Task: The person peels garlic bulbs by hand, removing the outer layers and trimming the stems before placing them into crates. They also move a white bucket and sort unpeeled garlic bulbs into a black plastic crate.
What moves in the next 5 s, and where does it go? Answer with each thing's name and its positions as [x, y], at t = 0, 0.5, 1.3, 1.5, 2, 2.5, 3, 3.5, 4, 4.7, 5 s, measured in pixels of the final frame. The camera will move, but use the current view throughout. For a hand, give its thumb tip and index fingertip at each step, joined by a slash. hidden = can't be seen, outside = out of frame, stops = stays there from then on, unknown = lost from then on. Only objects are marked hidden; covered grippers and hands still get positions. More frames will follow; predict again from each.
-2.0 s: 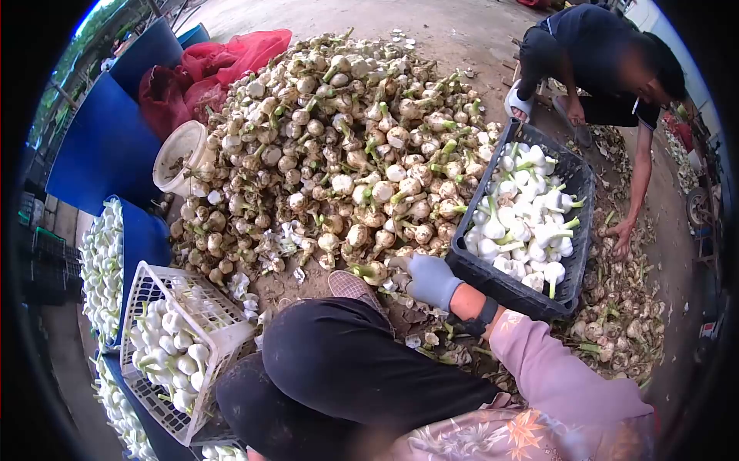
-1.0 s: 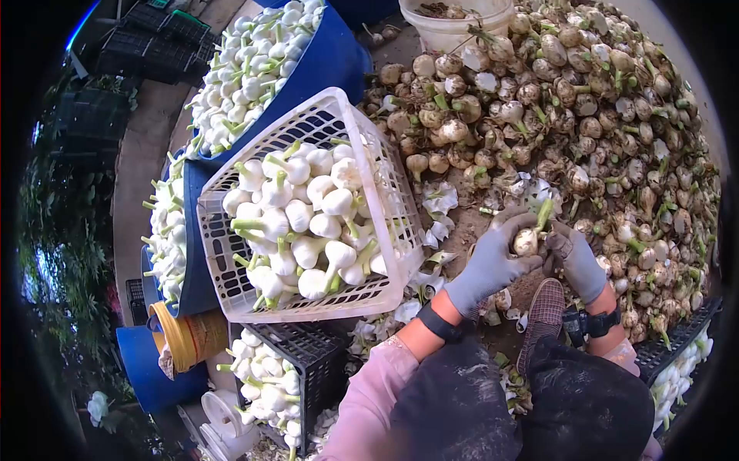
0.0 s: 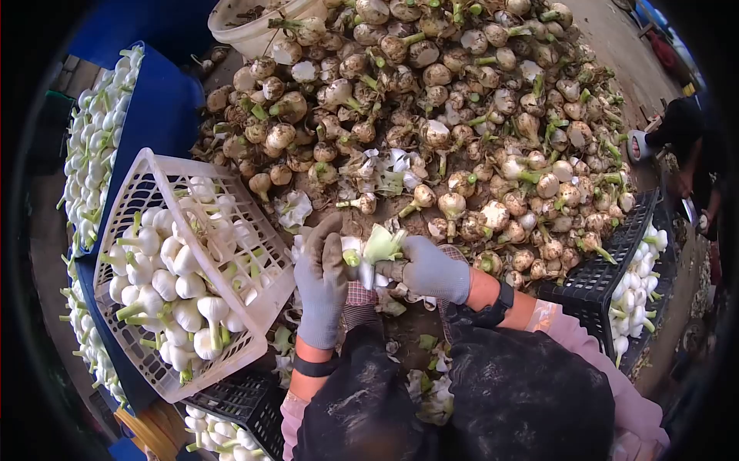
white plastic bucket: [266, 23] [266, 23] [266, 23] [266, 23] [266, 23] [266, 23] [266, 23] [266, 23] [254, 3] hidden hidden
garlic bulb: [351, 254] [293, 282] hidden hidden hidden hidden hidden hidden hidden hidden hidden
garlic bulb: hidden hidden [357, 232] [364, 248] [350, 251] [357, 236] [329, 252] hidden hidden hidden hidden
left hand: [337, 239]/[331, 221] [245, 299]/[261, 259] [384, 258]/[353, 208] [385, 262]/[354, 223] [325, 247]/[366, 244] [357, 247]/[338, 216] [284, 269]/[295, 243] [172, 259]/[139, 221] [205, 179]/[197, 153] [199, 184]/[197, 166] [211, 200]/[209, 188]
right hand: [376, 266]/[366, 258] [413, 307]/[406, 303] [398, 207]/[396, 206] [379, 226]/[384, 248] [388, 248]/[393, 237] [385, 255]/[375, 249] [446, 245]/[443, 235] [361, 67]/[346, 55] [254, 34]/[252, 26] unknown

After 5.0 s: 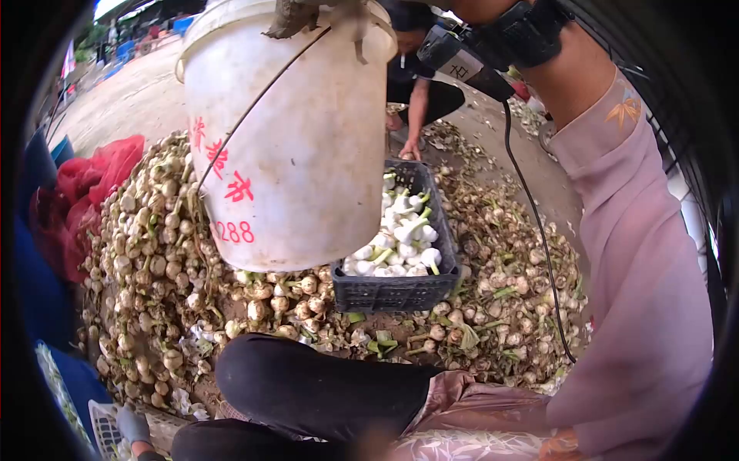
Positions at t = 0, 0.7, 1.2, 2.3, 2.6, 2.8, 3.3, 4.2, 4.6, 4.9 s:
white plastic bucket: [289, 138] [498, 190] [482, 189] [371, 219] stops
garlic bulb: hidden hidden hidden [184, 386] [206, 390] [207, 393] [207, 386] [154, 416] hidden hidden
left hand: [136, 414]/[131, 409] [180, 383]/[163, 368] [195, 423]/[178, 410] [194, 382]/[181, 377] [215, 389]/[188, 379] [213, 390]/[193, 382] [205, 387]/[192, 385] [147, 427]/[141, 418] [159, 426]/[145, 420] [263, 452]/[259, 449]
right hand: [290, 35]/[278, 13] [499, 198]/[498, 187] [481, 181]/[480, 164] [182, 370]/[176, 363] [197, 382]/[203, 381] [203, 381]/[212, 383] [212, 376]/[212, 377] [278, 392]/[276, 395] [293, 408]/[290, 416] [279, 395]/[269, 403]

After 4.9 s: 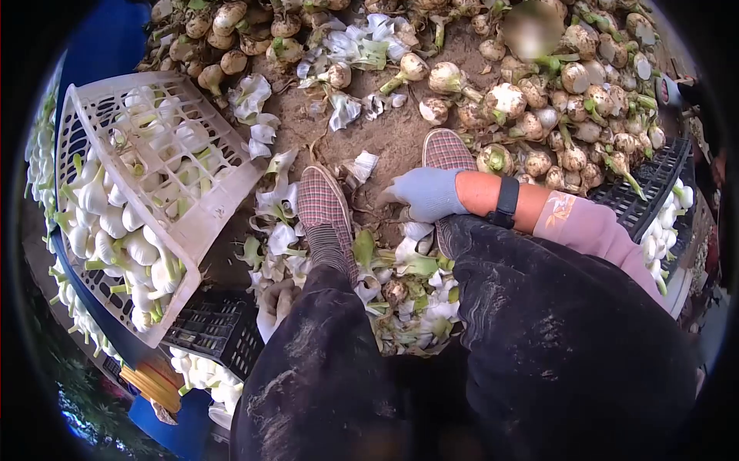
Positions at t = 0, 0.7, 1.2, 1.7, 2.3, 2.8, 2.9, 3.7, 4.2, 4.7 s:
garlic bulb: [395, 292] [384, 247] [365, 147] [345, 111] [330, 123] [332, 145] [294, 127] [307, 157] [316, 176] [320, 165]
garlic bulb: [338, 75] [338, 75] [338, 75] [338, 75] [338, 75] [338, 75] [338, 75] [340, 123] [334, 132] [331, 135]
left hand: [311, 284]/[308, 267] [398, 248]/[378, 224] [289, 276]/[260, 241] [378, 133]/[343, 85] [344, 139]/[315, 100] [310, 125]/[328, 115] [263, 126]/[283, 103] [344, 136]/[323, 98] [319, 132]/[326, 101] [318, 126]/[319, 112]
right hand: [407, 215]/[380, 205] [407, 240]/[381, 220] [363, 134]/[361, 120] [362, 100]/[375, 126] [360, 136]/[355, 129] [405, 127]/[406, 114] [413, 185]/[414, 174] [341, 100]/[349, 116] [356, 120]/[361, 124] [357, 133]/[353, 131]

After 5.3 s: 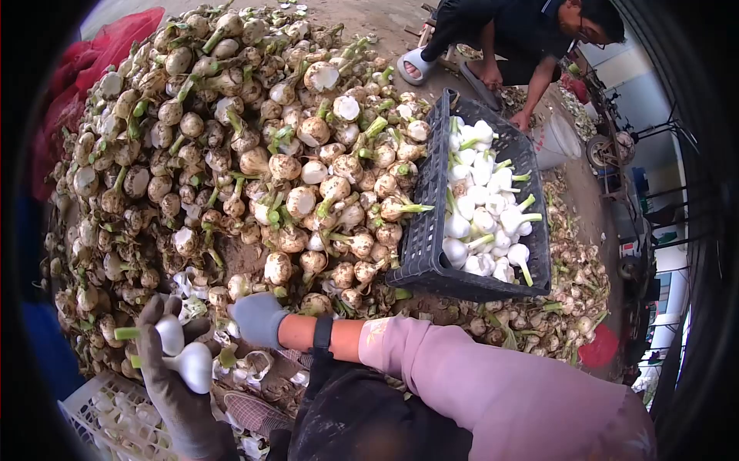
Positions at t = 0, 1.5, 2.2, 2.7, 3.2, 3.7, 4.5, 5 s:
garlic bulb: [240, 286] [240, 286] [240, 286] [240, 286] [240, 286] [225, 343] [235, 359] [234, 384]
left hand: [187, 349]/[163, 306] [221, 377]/[192, 359] [200, 383]/[196, 369] [204, 389]/[200, 382] unknown
right hand: [244, 324]/[242, 318] [202, 360]/[219, 364] [210, 369]/[209, 367] [227, 372]/[212, 363] [268, 381]/[259, 377] [192, 349]/[193, 344] [214, 372]/[215, 372] [268, 370]/[261, 363]

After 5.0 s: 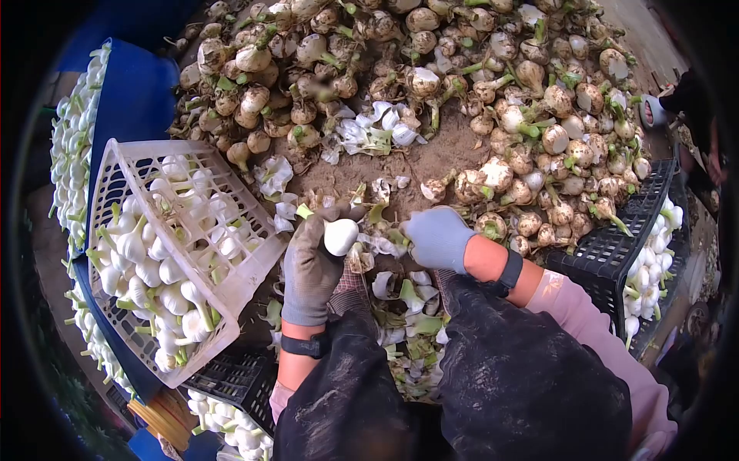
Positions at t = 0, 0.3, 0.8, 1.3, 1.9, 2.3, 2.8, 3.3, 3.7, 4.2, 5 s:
garlic bulb: [339, 236] [332, 235] [355, 239] [356, 248] [368, 262] [348, 246] [336, 242] hidden hidden hidden hidden
garlic bulb: [434, 190] [413, 202] [375, 224] [370, 226] [361, 214] [361, 212] [350, 211] hidden hidden hidden hidden
garlic bulb: hidden hidden hidden hidden hidden hidden hidden hidden hidden [379, 203] [351, 193]
left hand: [314, 218]/[336, 206] [309, 217]/[323, 205] [375, 229]/[365, 204] [381, 238]/[367, 204] [363, 225]/[361, 192] [360, 224]/[353, 202] [329, 220]/[322, 199] [695, 265]/[586, 53] [377, 179]/[375, 163] [391, 216]/[373, 168] [335, 199]/[357, 184]
right hand: [416, 252]/[412, 240] [426, 206]/[418, 186] [377, 196]/[372, 193] [379, 204]/[384, 221] [380, 215]/[372, 209] [383, 220]/[372, 215] [427, 283]/[417, 283] [405, 234]/[397, 211] [475, 85]/[469, 68] [403, 183]/[410, 186] [383, 203]/[384, 198]

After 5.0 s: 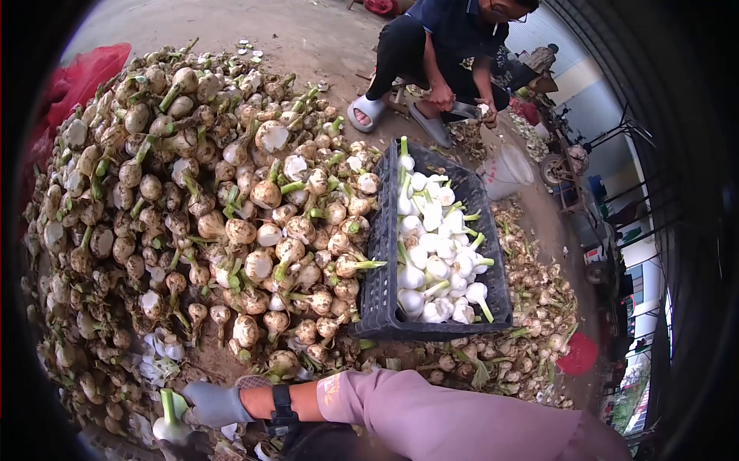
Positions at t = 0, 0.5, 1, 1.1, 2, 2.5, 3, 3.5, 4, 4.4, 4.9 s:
garlic bulb: [171, 430] [191, 449] [155, 455] [163, 459] hidden hidden hidden hidden hidden hidden hidden
garlic bulb: hidden hidden hidden hidden [185, 359] [197, 422] [188, 439] [180, 442] [204, 446] outside hidden
left hand: [166, 441]/[170, 419] [162, 447]/[167, 440] [130, 453]/[136, 437] [131, 455]/[139, 443] [188, 431]/[173, 418] [215, 434]/[179, 411] [171, 454]/[173, 423] [157, 442]/[141, 434] [175, 450]/[181, 445] unknown
right hand: [189, 423]/[190, 417] [203, 400]/[207, 393] [165, 454]/[128, 430] [180, 443]/[159, 429] [201, 325]/[184, 313] [202, 422]/[192, 409] [198, 419]/[200, 413] [197, 436]/[193, 436] [209, 398]/[202, 386] [225, 460]/[195, 434] [211, 457]/[176, 440]

